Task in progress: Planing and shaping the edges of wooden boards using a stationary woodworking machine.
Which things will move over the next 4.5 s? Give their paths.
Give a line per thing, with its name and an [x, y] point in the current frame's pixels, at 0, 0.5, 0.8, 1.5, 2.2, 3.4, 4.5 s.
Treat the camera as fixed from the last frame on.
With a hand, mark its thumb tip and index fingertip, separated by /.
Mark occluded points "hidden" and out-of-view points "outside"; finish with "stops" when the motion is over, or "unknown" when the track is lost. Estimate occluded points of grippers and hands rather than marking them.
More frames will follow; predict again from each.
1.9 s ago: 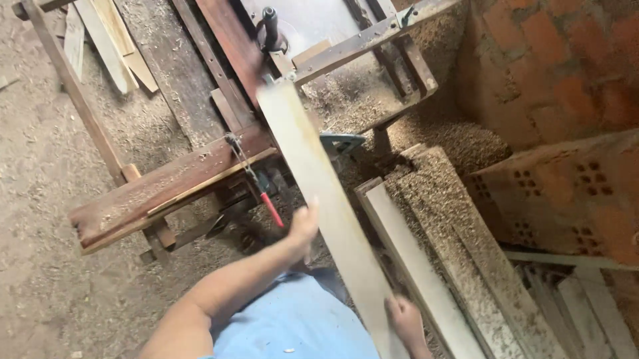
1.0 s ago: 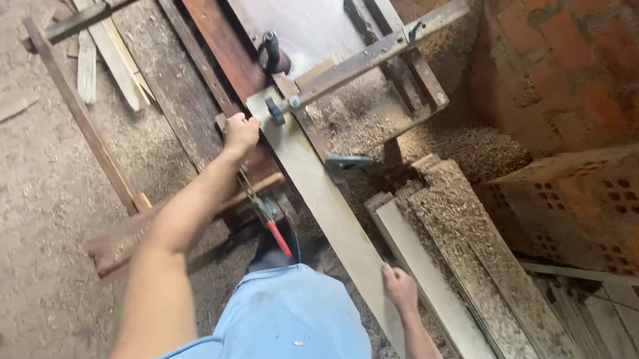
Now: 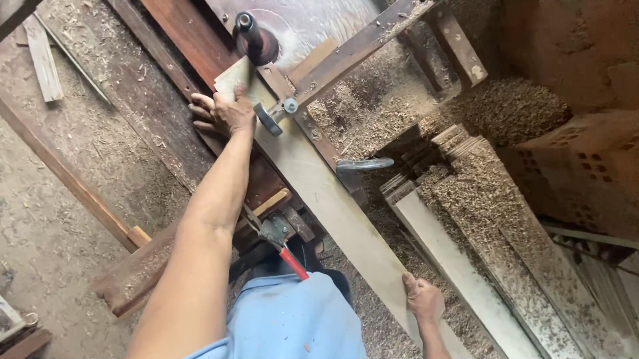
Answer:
pale wooden board: [329, 209] [316, 187] [300, 166] [275, 135] [288, 167] [222, 80] [185, 38]
left hand: [241, 80]/[218, 94] [218, 54]/[201, 67] [199, 29]/[188, 47] outside/[154, 13] [233, 95]/[209, 109] outside/[155, 16] [201, 60]/[171, 69]
right hand: [405, 274]/[413, 295] [388, 255]/[401, 278] [376, 239]/[389, 263] [357, 215]/[369, 241] [414, 296]/[416, 297] [357, 226]/[353, 231] [320, 198]/[343, 186]

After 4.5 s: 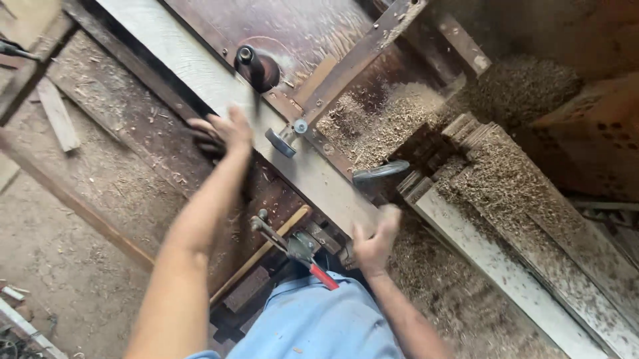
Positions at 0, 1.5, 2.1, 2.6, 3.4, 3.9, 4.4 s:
pale wooden board: [220, 90] [191, 62] [174, 52] [179, 46] outside [93, 33] [103, 202]
left hand: [233, 104]/[205, 115] [198, 65]/[181, 72] [245, 99]/[224, 98] [221, 68]/[213, 73] [156, 15]/[129, 18] [160, 106]/[173, 117] [199, 272]/[209, 270]
right hand: [360, 221]/[382, 207] [269, 197]/[262, 182] [251, 181]/[253, 158] [232, 155]/[232, 132] [173, 101]/[176, 82] [193, 244]/[182, 225] [389, 296]/[390, 281]

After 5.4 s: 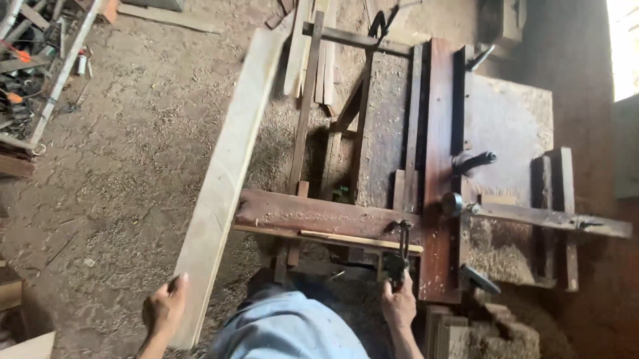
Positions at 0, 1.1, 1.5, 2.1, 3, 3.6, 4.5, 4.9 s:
pale wooden board: [225, 175] [314, 66] stops
pale wooden board: [494, 340] [494, 340] [494, 340] [494, 340] outside outside outside outside
wooden sliding carriage with red-handled toggle clamp: [324, 219] [317, 220] [350, 226] [354, 241] stops
left hand: [186, 274]/[182, 297] [217, 272]/[208, 269] unknown
right hand: [385, 281]/[405, 267] [386, 291]/[400, 285] [408, 292]/[413, 292] outside outside outside outside outside

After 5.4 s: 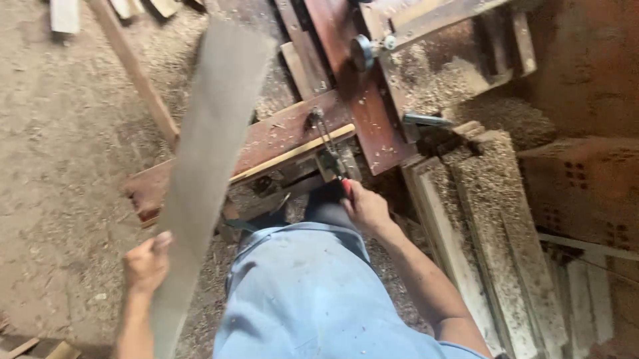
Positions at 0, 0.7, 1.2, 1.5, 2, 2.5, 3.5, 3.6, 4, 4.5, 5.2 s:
pale wooden board: [200, 189] [100, 235] [151, 185] [180, 156] [183, 146] [182, 150] [182, 166] [182, 168] [167, 163] [150, 106] [162, 77]
wooden sliding carriage with red-handled toggle clamp: [250, 150] [250, 150] [250, 150] [250, 150] [250, 150] [250, 150] [250, 150] [250, 150] [207, 156] [189, 95] [189, 66]
left hand: [165, 238]/[166, 245] [85, 219]/[56, 244] [148, 174]/[136, 180] [215, 134]/[192, 150] [246, 134]/[223, 123] [281, 144]/[262, 117] [286, 154]/[279, 114] [287, 155]/[281, 112] [277, 158]/[271, 123] [257, 108]/[249, 71] [251, 90]/[241, 54]
right hand: [342, 203]/[349, 186] [341, 139]/[344, 125] [347, 164]/[356, 142] [328, 131]/[330, 114] [295, 95]/[298, 70] [302, 90]/[303, 72] [319, 192]/[328, 181] [318, 191]/[329, 186] [305, 110]/[306, 94] [269, 54]/[270, 24] [266, 19]/[269, 3]

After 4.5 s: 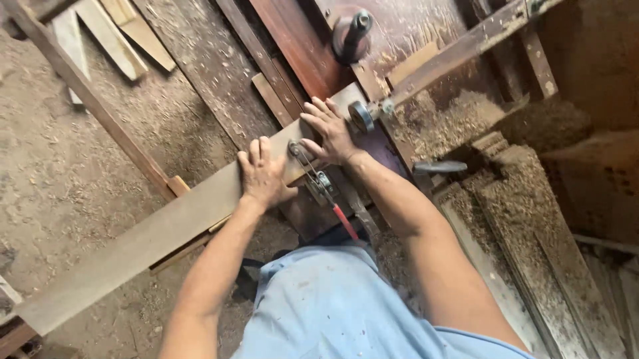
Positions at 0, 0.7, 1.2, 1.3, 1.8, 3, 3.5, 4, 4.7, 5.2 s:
pale wooden board: [195, 211] [205, 178] [201, 163] [198, 165] [195, 167] [200, 154] [180, 139] [165, 121] [200, 300] outside
wooden sliding carriage with red-handled toggle clamp: [235, 211] [228, 201] [220, 194] [220, 194] [219, 188] [218, 173] [194, 162] [207, 135] [270, 241] [293, 287]
left hand: [296, 193]/[284, 159] [288, 177]/[274, 144] [284, 168]/[269, 137] [284, 167]/[270, 132] [282, 163]/[273, 123] [276, 152]/[265, 120] [265, 132]/[254, 94] [262, 118]/[250, 66] [240, 257]/[218, 255] outside
right hand: [303, 144]/[302, 115] [298, 114]/[300, 95] [299, 97]/[300, 87] [298, 95]/[300, 84] [293, 95]/[299, 77] [286, 86]/[294, 69] [281, 77]/[287, 62] [306, 134]/[298, 150] [376, 279]/[371, 261] outside

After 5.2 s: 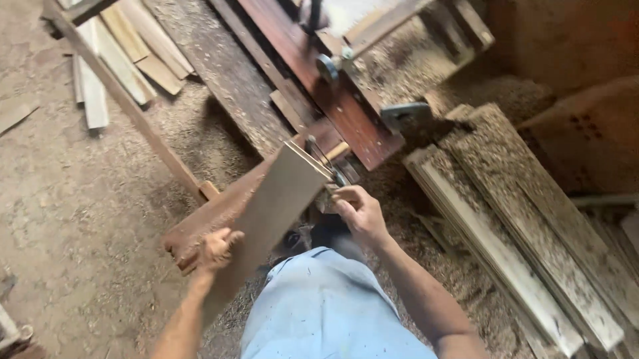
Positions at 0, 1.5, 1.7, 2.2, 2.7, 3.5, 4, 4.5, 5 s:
pale wooden board: [240, 249] [428, 226] [421, 204] [401, 159] [395, 154] [381, 122] [377, 109] [356, 80] [356, 85]
left hand: [241, 234]/[224, 243] [412, 202]/[418, 214] [421, 206]/[423, 212] [369, 89]/[362, 100] [320, 51]/[297, 64] [307, 16]/[286, 28] [294, 4]/[275, 21] outside outside
right hand: [341, 201]/[339, 198] [479, 284]/[480, 292] [473, 256]/[473, 263] [450, 190]/[450, 206] [453, 209]/[467, 227] [444, 180]/[455, 201] [435, 166]/[449, 186] [421, 143]/[437, 163] [413, 131]/[423, 153]

